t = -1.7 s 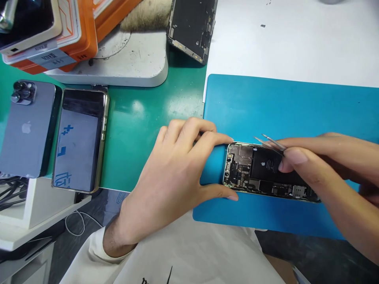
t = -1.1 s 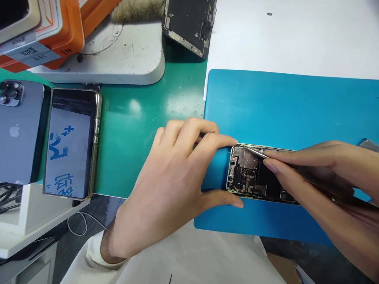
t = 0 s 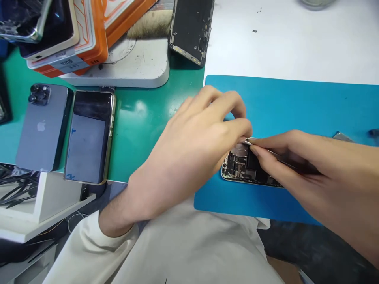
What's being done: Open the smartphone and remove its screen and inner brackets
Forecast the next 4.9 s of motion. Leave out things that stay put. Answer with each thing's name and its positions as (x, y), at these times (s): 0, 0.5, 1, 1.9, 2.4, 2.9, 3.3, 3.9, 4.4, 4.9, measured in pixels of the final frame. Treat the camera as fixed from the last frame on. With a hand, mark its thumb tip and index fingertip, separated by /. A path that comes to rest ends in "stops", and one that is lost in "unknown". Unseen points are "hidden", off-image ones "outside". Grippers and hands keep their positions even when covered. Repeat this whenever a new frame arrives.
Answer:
metal tweezers: (274, 153) (272, 150) (272, 150) (269, 147) (271, 149) (267, 157) stops
right hand: (260, 151)/(256, 145) (260, 148)/(261, 133) (262, 166)/(262, 139) (288, 160)/(283, 144) (301, 162)/(286, 152) (278, 176)/(279, 168) (271, 175)/(274, 169) (275, 177)/(272, 166) (281, 176)/(273, 162) (276, 175)/(272, 164)

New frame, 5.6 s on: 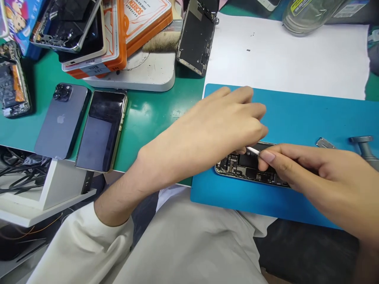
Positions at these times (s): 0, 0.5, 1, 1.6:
metal tweezers: (261, 155) (278, 161) (270, 155) (263, 150)
left hand: (245, 137)/(236, 153) (238, 130)/(233, 148) (247, 95)/(257, 111) (221, 123)/(230, 124)
right hand: (268, 150)/(261, 168) (270, 158)/(266, 149) unknown

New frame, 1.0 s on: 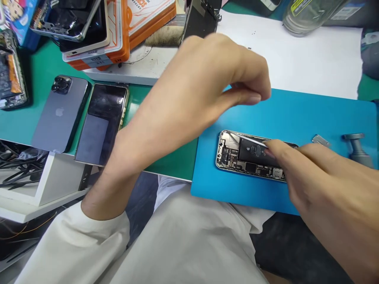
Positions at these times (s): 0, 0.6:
metal tweezers: (270, 150) (263, 146)
left hand: (251, 88)/(260, 105) (224, 117)/(232, 119)

